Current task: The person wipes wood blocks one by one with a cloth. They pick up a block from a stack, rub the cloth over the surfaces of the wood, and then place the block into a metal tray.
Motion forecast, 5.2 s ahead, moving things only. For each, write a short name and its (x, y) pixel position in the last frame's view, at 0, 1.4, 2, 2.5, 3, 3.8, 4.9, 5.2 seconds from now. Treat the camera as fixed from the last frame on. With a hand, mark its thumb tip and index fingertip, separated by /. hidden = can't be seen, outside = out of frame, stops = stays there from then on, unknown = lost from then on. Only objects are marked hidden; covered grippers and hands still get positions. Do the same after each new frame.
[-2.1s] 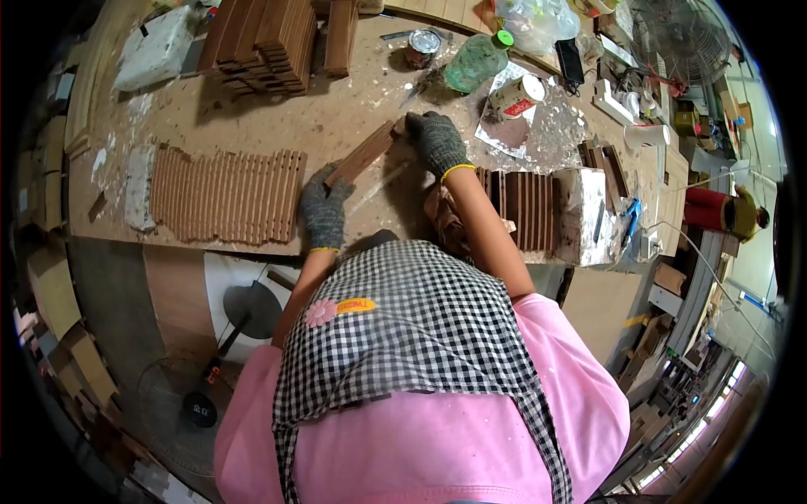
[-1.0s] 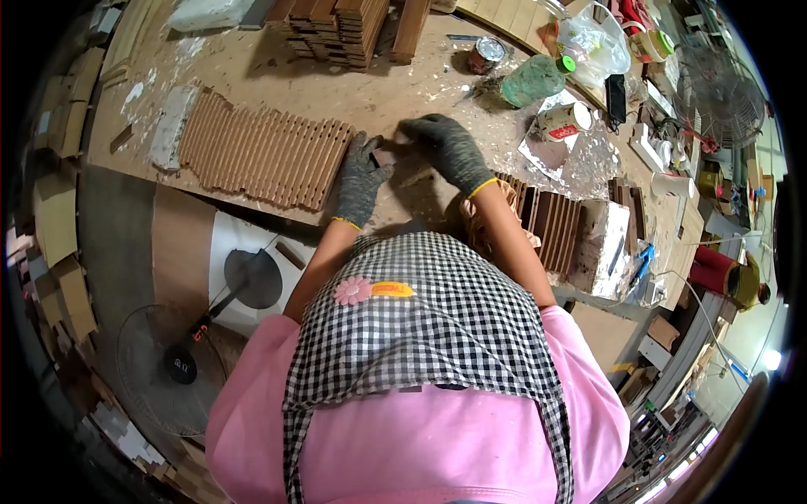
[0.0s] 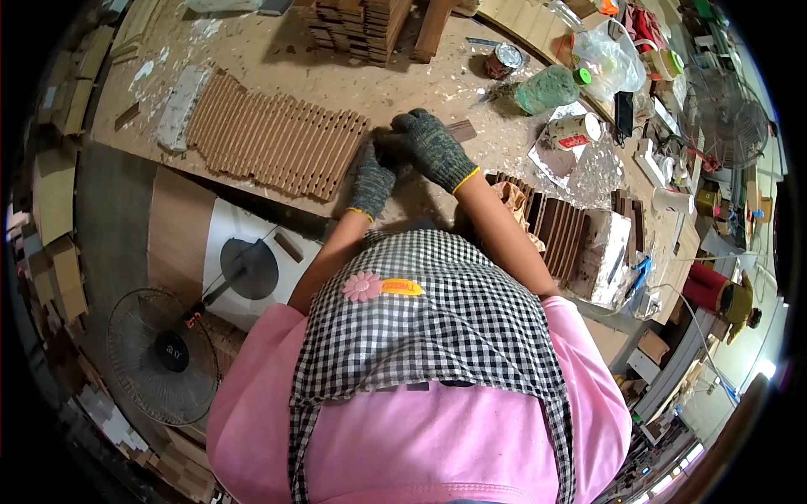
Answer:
brown wood block: (431, 140) (436, 140) (420, 142) (426, 144) (468, 137) (500, 146) (442, 16) (439, 14)
stained beige cloth: (507, 205) (507, 205) (482, 221) (409, 217) (424, 199) (511, 200) (550, 185) (631, 177)
small putty-covered scraper: hidden (483, 131) (543, 148) stops
left hand: (376, 142)/(390, 135) (401, 163)/(388, 132) (374, 147)/(389, 144) (368, 140)/(403, 146) (414, 196)/(423, 185) (420, 158)/(425, 137) (441, 27)/outside (440, 17)/outside
right hand: (397, 153)/(385, 143) (487, 136)/(486, 123) (477, 201)/(476, 187) (396, 204)/(387, 177) (426, 175)/(420, 166) (474, 158)/(465, 151) (503, 183)/(506, 167) (591, 161)/(601, 160)

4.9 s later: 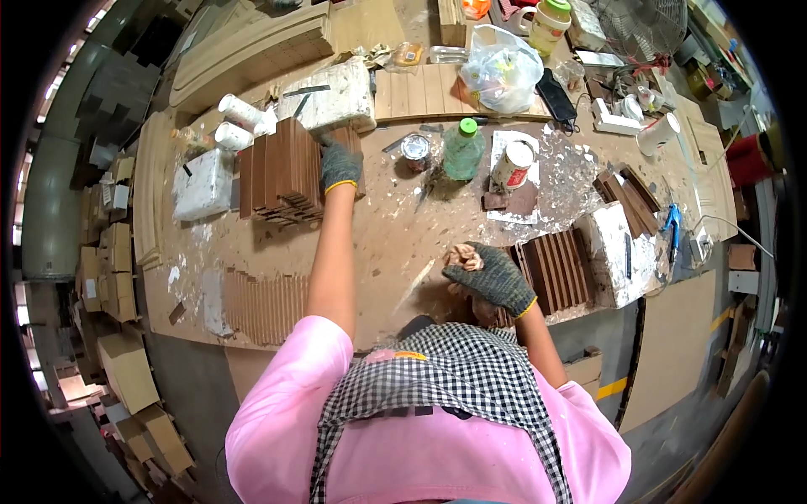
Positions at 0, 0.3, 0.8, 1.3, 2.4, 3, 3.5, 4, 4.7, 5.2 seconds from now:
brown wood block: (349, 149) (348, 146) (340, 162) stops
brown wood block: (345, 305) (345, 305) (345, 305) (346, 297) (382, 286) (390, 278) (391, 287) (373, 297) (377, 276) (387, 275)
stained beige cloth: (467, 267) (536, 206) (466, 115) (544, 181) (388, 308) (399, 247) (391, 285) (422, 231) (380, 294) (392, 247)
green plastic bottle: (463, 150) (463, 150) (458, 158) (551, 112) (454, 165) stops
left hand: (357, 156)/(320, 136) (352, 147)/(325, 131) (416, 259)/(417, 241) (361, 329)/(360, 312) (369, 298)/(377, 288) (372, 293)/(383, 283) (396, 308)/(387, 296) (361, 318)/(360, 308) (375, 301)/(373, 291) (377, 293)/(382, 287)
right hand: (452, 272)/(457, 252) (517, 201)/(532, 188) (453, 129)/(454, 116) (574, 149)/(547, 133) (385, 323)/(365, 303) (396, 274)/(387, 247) (389, 297)/(379, 281) (404, 223)/(412, 214) (381, 307)/(368, 286) (391, 268)/(379, 247)

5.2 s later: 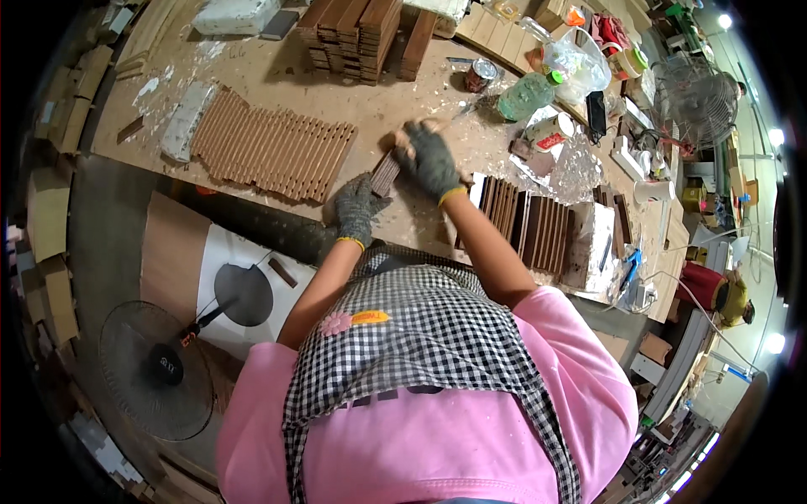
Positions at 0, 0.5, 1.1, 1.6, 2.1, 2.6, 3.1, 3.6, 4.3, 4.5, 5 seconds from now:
brown wood block: (391, 165) (397, 154) (402, 155) (396, 163) (405, 164) (405, 173) (403, 160) stops
stained beige cloth: (410, 141) (382, 172) (384, 168) (417, 147) (385, 163) (422, 156) (392, 164) (524, 170) (541, 226) stops
thin dark metal blade: (604, 249) (604, 249) (604, 249) (604, 249) (604, 249) (604, 249) (604, 249) (604, 249) (601, 250) (606, 232) (436, 150)
left hand: (371, 179)/(373, 178) (375, 181)/(369, 166) (375, 182)/(366, 162) (376, 180)/(369, 167) (367, 180)/(375, 172) (387, 188)/(374, 158) (376, 177)/(376, 168) (389, 179)/(381, 174) (379, 175)/(381, 171) (374, 172)/(378, 168) (375, 168)/(380, 165)
right hand: (403, 157)/(401, 133) (375, 184)/(374, 163) (382, 176)/(380, 159) (407, 154)/(407, 134) (379, 186)/(375, 167) (407, 161)/(410, 152) (389, 180)/(386, 159) (520, 162)/(525, 155) (603, 248)/(605, 258) (601, 237)/(606, 242) (432, 157)/(435, 147)

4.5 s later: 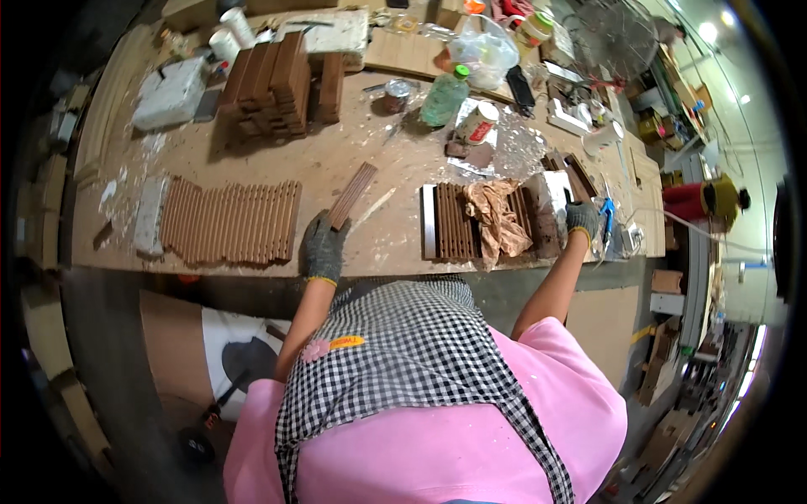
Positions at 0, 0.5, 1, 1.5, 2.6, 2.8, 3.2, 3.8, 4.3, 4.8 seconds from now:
small putty-covered scraper: (456, 149) (456, 149) (456, 149) (456, 149) (453, 139) (452, 137) (451, 133) (439, 139) (414, 166) (424, 169)
red and white paper cup: (478, 123) (478, 123) (478, 123) (478, 123) (478, 123) (478, 123) (478, 123) (490, 118) (533, 141) (535, 132)
thin dark metal blade: (567, 198) (377, 178) (374, 182) (411, 163) (571, 222) stops
left hand: (329, 216)/(333, 211) (329, 212)/(333, 208) (325, 214)/(330, 208) (337, 216)/(333, 210) (333, 180)/(321, 175) (379, 174)/(374, 163) (430, 159)/(424, 135) (428, 154)/(420, 133) (407, 178)/(402, 159) (424, 182)/(418, 164)
right hand: (565, 204)/(573, 208) (377, 185)/(378, 175) (375, 189)/(371, 178) (419, 178)/(417, 160) (449, 153)/(445, 139) (450, 158)/(448, 145) (455, 142)/(456, 125) (474, 119)/(496, 99) (529, 130)/(553, 121) (491, 132)/(488, 125)

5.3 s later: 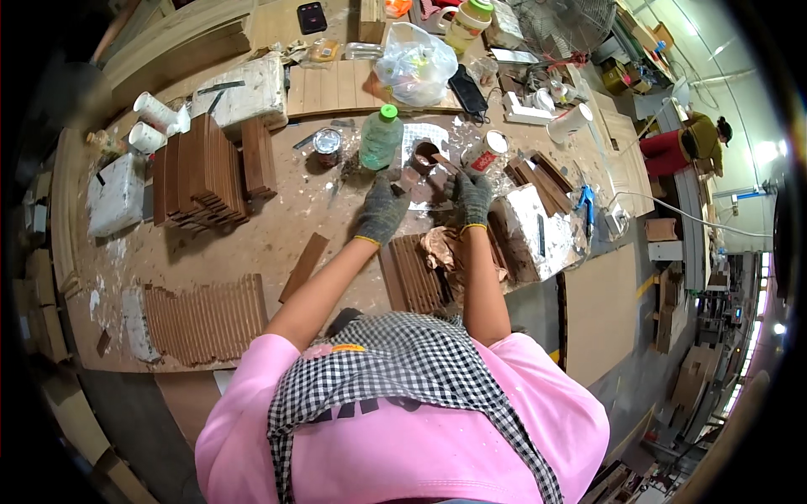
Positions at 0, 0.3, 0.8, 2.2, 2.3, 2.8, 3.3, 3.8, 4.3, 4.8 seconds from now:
small putty-covered scraper: (406, 181) (409, 172) (401, 175) (321, 231) (324, 227) (402, 202) (367, 206) (332, 230) stops
red and white paper cup: (485, 152) (485, 152) (485, 152) (424, 155) stops
narrow putty stick: (445, 163) (441, 161) (422, 174) hidden hidden hidden hidden hidden hidden hidden
left hand: (410, 192)/(395, 176) (414, 182)/(397, 173) (411, 184)/(392, 173) (332, 248)/(316, 231) (332, 246)/(316, 231) (330, 265)/(313, 245) (306, 287)/(290, 270) stops
right hand: (459, 171)/(456, 172) (457, 177)/(455, 177) (439, 181)/(439, 179) (428, 163)/(446, 142) (393, 202)/(394, 187) (386, 212)/(389, 202) (369, 214)/(372, 195) (341, 237)/(339, 226) (343, 236)/(339, 228) (342, 230)/(336, 222)

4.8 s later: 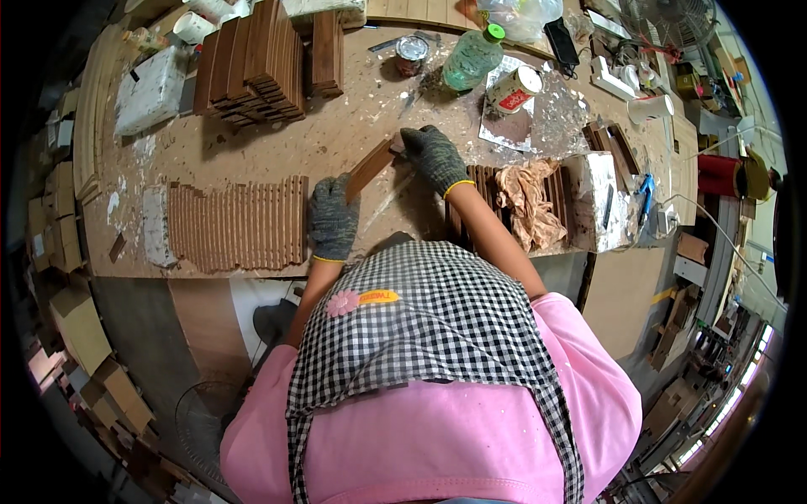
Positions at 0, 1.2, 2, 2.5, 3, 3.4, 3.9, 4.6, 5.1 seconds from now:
brown wood block: (368, 169) (362, 186) (360, 202) (360, 189) (366, 208) (366, 209) (349, 199) (360, 182) (341, 183)
stained beige cloth: (530, 203) (532, 222) (363, 229) (360, 260) (354, 249) (397, 190) (334, 225) (359, 277) (369, 263)
small putty-covered scraper: (397, 144) (504, 129) stops
left hand: (355, 197)/(344, 177) (352, 204)/(361, 199) (360, 217)/(365, 208) (350, 216)/(358, 207) (366, 235)/(370, 228) (359, 244)/(353, 226) (361, 226)/(346, 214) (361, 229)/(359, 211) (342, 177)/(360, 174)
right hand: (411, 146)/(405, 136) (528, 190)/(535, 169) (371, 172)/(373, 160) (358, 210)/(356, 190) (354, 217)/(349, 207) (388, 130)/(395, 128) (341, 191)/(337, 180) (358, 219)/(357, 201) (366, 219)/(377, 186)

